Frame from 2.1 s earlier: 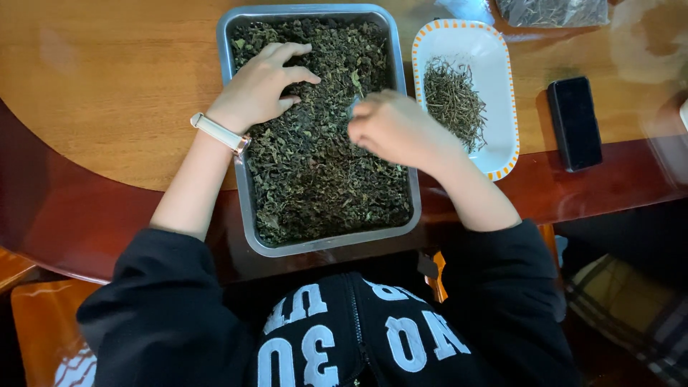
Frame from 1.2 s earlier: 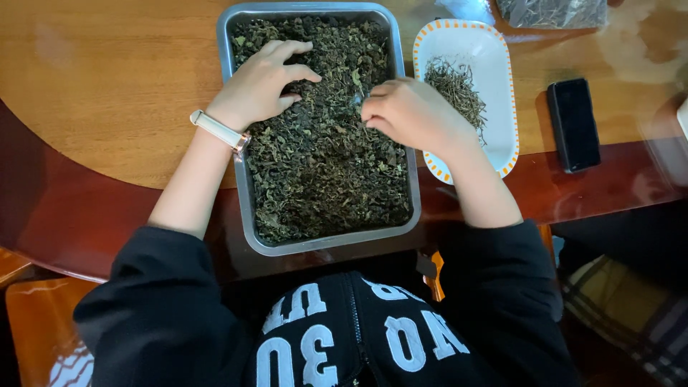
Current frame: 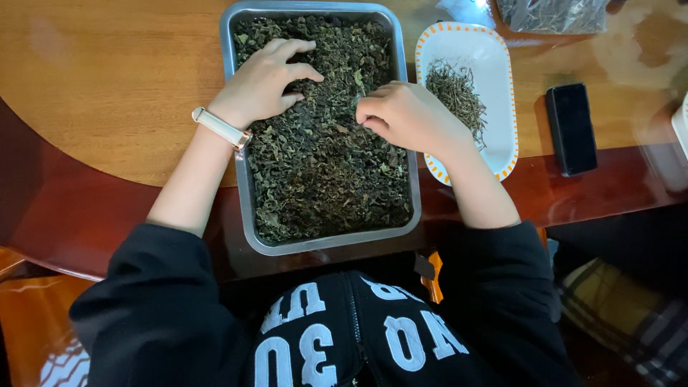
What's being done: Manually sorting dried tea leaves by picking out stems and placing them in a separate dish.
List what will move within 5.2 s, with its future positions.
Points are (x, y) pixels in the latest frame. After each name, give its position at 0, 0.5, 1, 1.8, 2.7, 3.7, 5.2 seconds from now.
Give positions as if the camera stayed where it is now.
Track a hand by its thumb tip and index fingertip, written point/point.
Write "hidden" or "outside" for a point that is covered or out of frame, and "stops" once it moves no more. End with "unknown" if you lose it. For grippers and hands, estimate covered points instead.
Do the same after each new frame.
thin brown tea stem: hidden hidden hidden (365, 114) (360, 116) (349, 109) hidden
left hand: (299, 98)/(320, 79) (299, 98)/(320, 79) (299, 98)/(320, 80) (300, 96)/(320, 78) (349, 138)/(361, 124) (345, 116)/(352, 110) (296, 103)/(295, 70)
right hand: (370, 116)/(374, 125) (351, 128)/(355, 129) (354, 122)/(354, 124) (371, 116)/(371, 111) (369, 116)/(364, 121) (365, 115)/(360, 115) (389, 134)/(405, 126)

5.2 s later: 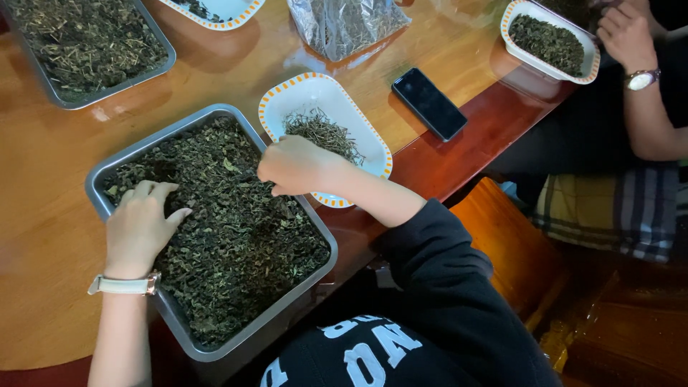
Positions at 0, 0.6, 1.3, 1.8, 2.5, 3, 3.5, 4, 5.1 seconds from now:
left hand: (187, 213)/(173, 187) (188, 212)/(184, 194) (188, 211)/(186, 192) (189, 210)/(186, 192) (188, 211)/(187, 193) (189, 211)/(186, 193) (189, 211)/(186, 192) (188, 211)/(185, 194) (185, 208)/(181, 187)
right hand: (277, 193)/(284, 181) (247, 214)/(240, 220) (250, 213)/(245, 226) (252, 213)/(246, 226) (250, 212)/(245, 224) (246, 212)/(242, 225) (246, 211)/(241, 224) (247, 212)/(240, 224) (235, 195)/(227, 189)

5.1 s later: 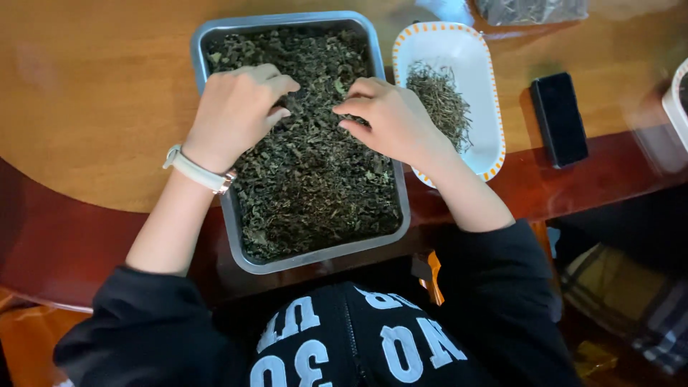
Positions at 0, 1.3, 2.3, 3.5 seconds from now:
left hand: (286, 111)/(293, 88) (291, 105)/(280, 105) (305, 131)/(299, 126) (298, 110)/(295, 110)
right hand: (343, 123)/(337, 112) (333, 134)/(333, 134) (317, 130)/(317, 120) (326, 123)/(328, 121)

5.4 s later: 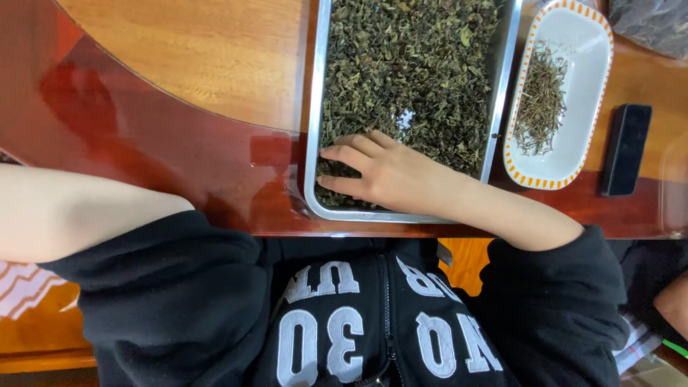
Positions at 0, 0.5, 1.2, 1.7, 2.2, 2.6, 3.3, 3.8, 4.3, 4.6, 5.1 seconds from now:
handful of dried tea leaves: hidden hidden hidden hidden (417, 86) (404, 100) (416, 109) hidden hidden hidden hidden
right hand: (356, 191)/(329, 180) (418, 115)/(405, 111) (408, 117)/(414, 100) (524, 61)/(533, 73) (414, 124)/(442, 41) (409, 129)/(414, 70) (449, 88)/(433, 80) (441, 89)/(423, 100) (464, 132)/(468, 115) (429, 154)/(426, 97) (423, 91)/(432, 66)

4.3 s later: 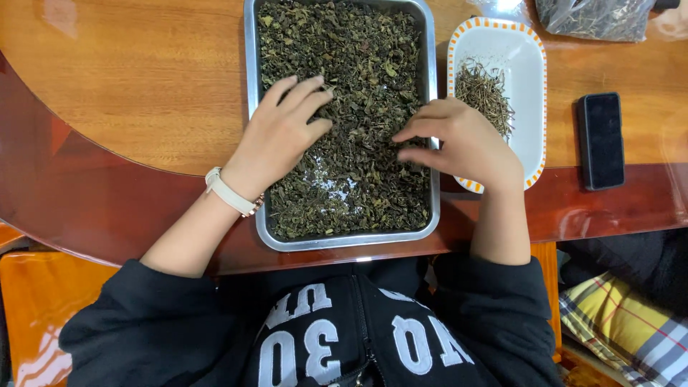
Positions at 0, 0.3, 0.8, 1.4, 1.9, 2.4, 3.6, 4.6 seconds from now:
left hand: (311, 130)/(326, 130) (324, 128)/(322, 126) (327, 163)/(327, 150) (336, 155)/(331, 147) (334, 160)/(331, 148) (343, 151)/(339, 146) (340, 148)/(337, 152) (334, 135)/(328, 141)
right hand: (397, 157)/(397, 141) (381, 180)/(364, 131) (361, 127)/(358, 105) (357, 159)/(361, 150) (354, 156)/(362, 149) (352, 144)/(353, 144) (351, 145)/(348, 142) (353, 149)/(359, 145)

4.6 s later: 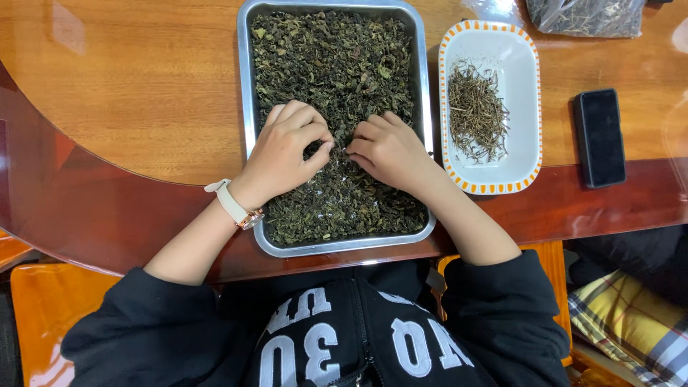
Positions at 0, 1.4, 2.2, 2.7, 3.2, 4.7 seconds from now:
left hand: (328, 141)/(322, 147) (336, 154)/(333, 154) (295, 91)/(294, 84) (317, 78)/(316, 71) (315, 89)/(313, 88) (320, 160)/(322, 105)
right hand: (349, 154)/(355, 150) (344, 151)/(349, 149) (468, 83)/(464, 77) (401, 99)/(407, 88) (373, 108)/(378, 100) (351, 150)/(343, 86)

